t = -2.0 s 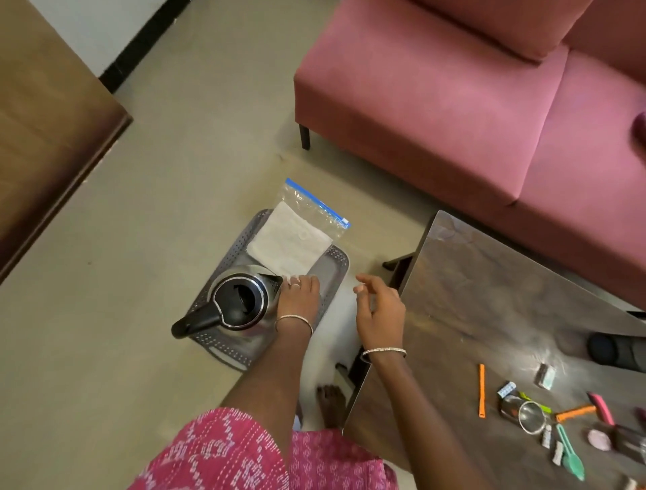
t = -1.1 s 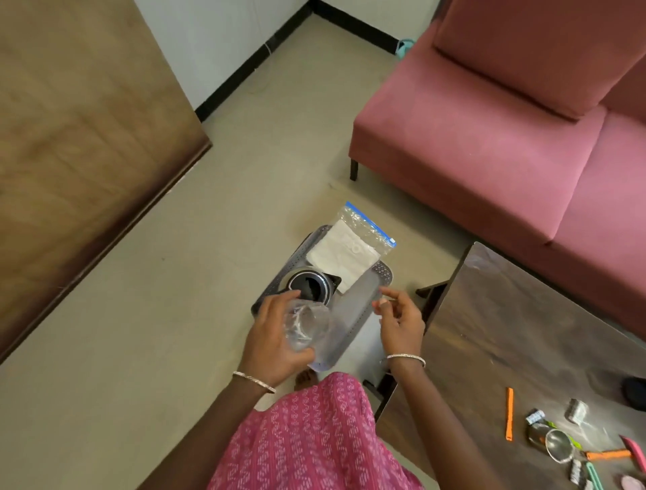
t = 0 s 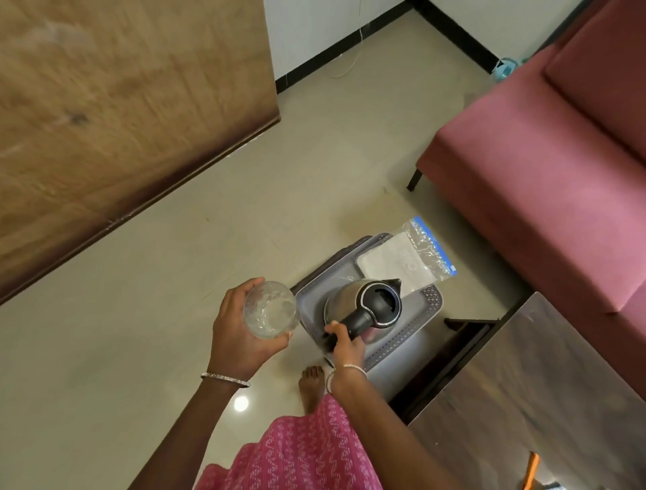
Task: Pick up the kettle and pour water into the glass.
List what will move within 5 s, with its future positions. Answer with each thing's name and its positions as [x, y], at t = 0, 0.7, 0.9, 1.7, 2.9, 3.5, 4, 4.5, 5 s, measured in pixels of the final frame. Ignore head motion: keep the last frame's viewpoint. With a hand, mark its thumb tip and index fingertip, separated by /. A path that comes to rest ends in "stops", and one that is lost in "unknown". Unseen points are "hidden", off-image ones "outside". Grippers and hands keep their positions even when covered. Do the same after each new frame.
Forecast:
steel electric kettle with black handle: [361, 308] [396, 303] [427, 308] [530, 410] [540, 444] [546, 450] [553, 451] [552, 454] [556, 461]
clear drinking glass: [270, 309] [309, 298] [319, 296] [384, 339] [380, 355] [383, 357] [383, 357] [390, 359] [391, 359]
left hand: [291, 336]/[264, 282] [324, 330]/[304, 268] [339, 329]/[308, 261] [400, 381]/[385, 302] [397, 395]/[379, 317] [401, 399]/[381, 320] [400, 399]/[382, 320] [406, 400]/[392, 322] [408, 400]/[392, 322]
right hand: [329, 327]/[330, 330] [405, 328]/[411, 341] [447, 328]/[465, 350] [621, 468]/outside outside/[634, 470] outside outside outside outside

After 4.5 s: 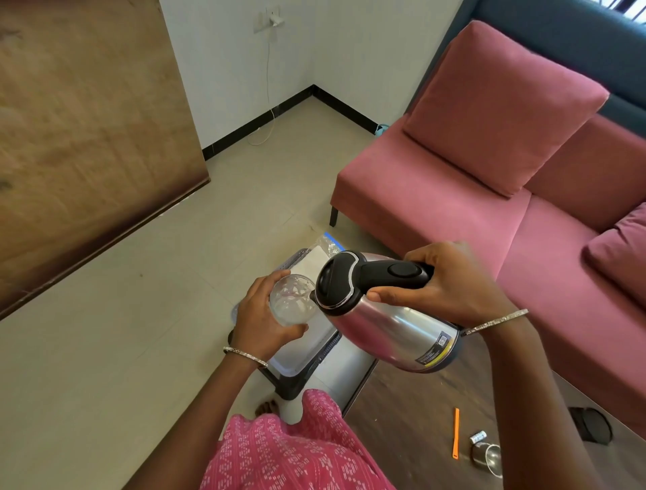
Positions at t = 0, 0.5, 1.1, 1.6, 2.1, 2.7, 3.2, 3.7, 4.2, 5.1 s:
right hand: [371, 293]/[416, 292] [371, 296]/[410, 292] [371, 294]/[416, 291] [370, 294]/[413, 292] [372, 292]/[415, 287] [367, 293]/[408, 288] [367, 295]/[408, 289] [367, 294]/[405, 287] stops

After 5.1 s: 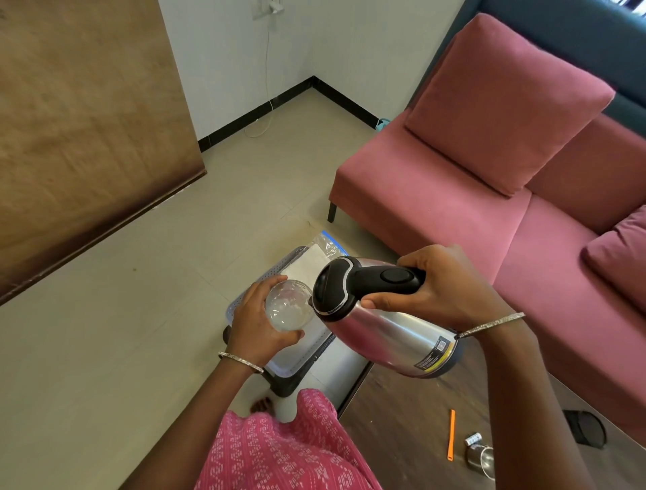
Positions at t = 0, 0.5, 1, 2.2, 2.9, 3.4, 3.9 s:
steel electric kettle with black handle: [382, 316] [381, 317] [381, 318] [377, 319] [374, 317] [360, 314] [309, 300]
clear drinking glass: [290, 305] [291, 306] [292, 306] [288, 306] [286, 306] [276, 304] [203, 316]
left hand: [305, 333]/[286, 277] [307, 334]/[287, 278] [308, 333]/[289, 278] [305, 334]/[286, 280] [303, 332]/[283, 280] [294, 329]/[270, 278] [228, 339]/[193, 295]
right hand: [364, 302]/[404, 296] [364, 305]/[407, 298] [367, 305]/[405, 296] [356, 302]/[398, 294] [351, 299]/[391, 290] [362, 295]/[393, 294] [305, 272]/[315, 283]

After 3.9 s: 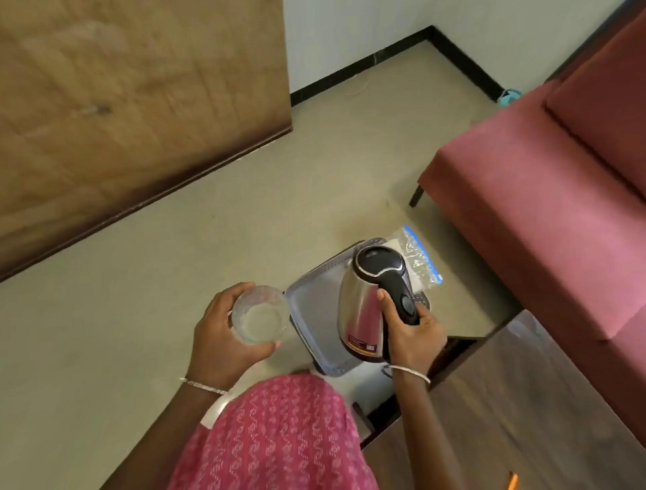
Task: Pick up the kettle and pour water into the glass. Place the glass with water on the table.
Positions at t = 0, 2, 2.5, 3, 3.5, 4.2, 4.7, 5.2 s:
steel electric kettle with black handle: [373, 301] [346, 292] [332, 288] stops
clear drinking glass: [260, 315] [230, 352] outside outside hidden outside outside outside
left hand: [282, 347]/[255, 289] [253, 387]/[221, 327] outside outside unknown
right hand: [384, 289]/[392, 303] [292, 293]/[288, 298] outside outside outside outside outside outside

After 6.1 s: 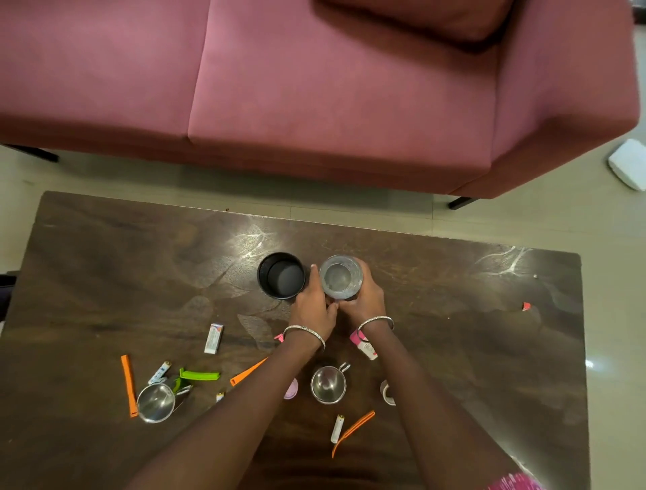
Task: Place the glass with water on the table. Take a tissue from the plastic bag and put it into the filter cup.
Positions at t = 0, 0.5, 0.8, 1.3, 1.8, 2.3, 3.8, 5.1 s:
left hand: [333, 303]/[312, 263] [276, 372]/[280, 351] [153, 479]/[162, 457] outside outside outside outside unknown
right hand: [327, 300]/[349, 262] [328, 366]/[324, 355] [208, 475]/[205, 472] outside outside outside outside unknown

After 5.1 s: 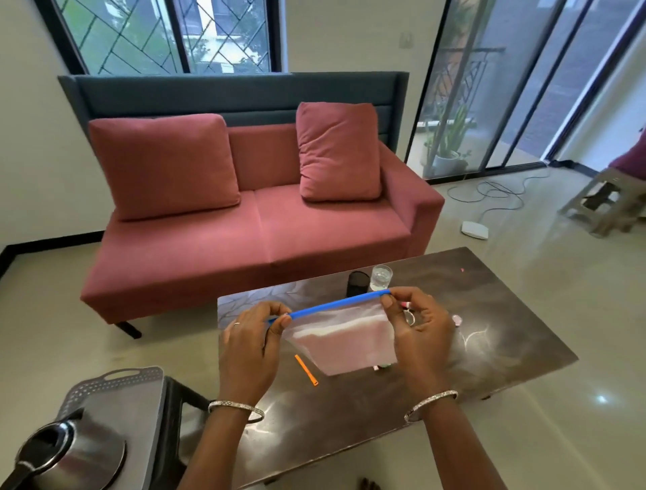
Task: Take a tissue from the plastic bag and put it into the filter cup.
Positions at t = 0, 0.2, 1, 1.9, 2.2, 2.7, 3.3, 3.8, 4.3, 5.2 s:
clear zip bag of tissues with blue seal: [341, 333] [375, 317] [376, 268] [318, 253] [314, 254] [320, 261] [311, 270] [297, 282] [283, 316] [267, 386]
single white tissue: hidden hidden hidden hidden hidden hidden [336, 247] [365, 225] [325, 289] [320, 301]
left hand: [285, 314]/[288, 316] [326, 284]/[329, 286] [364, 221]/[364, 221] [277, 242]/[296, 260] [291, 252]/[296, 253] [294, 253]/[295, 255] [285, 260]/[288, 259] [271, 276]/[276, 277] [257, 309]/[255, 312] [258, 396]/[260, 403]
right hand: [383, 296]/[385, 292] [423, 274]/[423, 272] [392, 231]/[394, 228] [347, 208]/[347, 206] [346, 214]/[335, 212] [337, 234]/[344, 235] [350, 231]/[344, 227] [390, 213]/[384, 203] [312, 261]/[320, 289] [326, 303]/[320, 299]

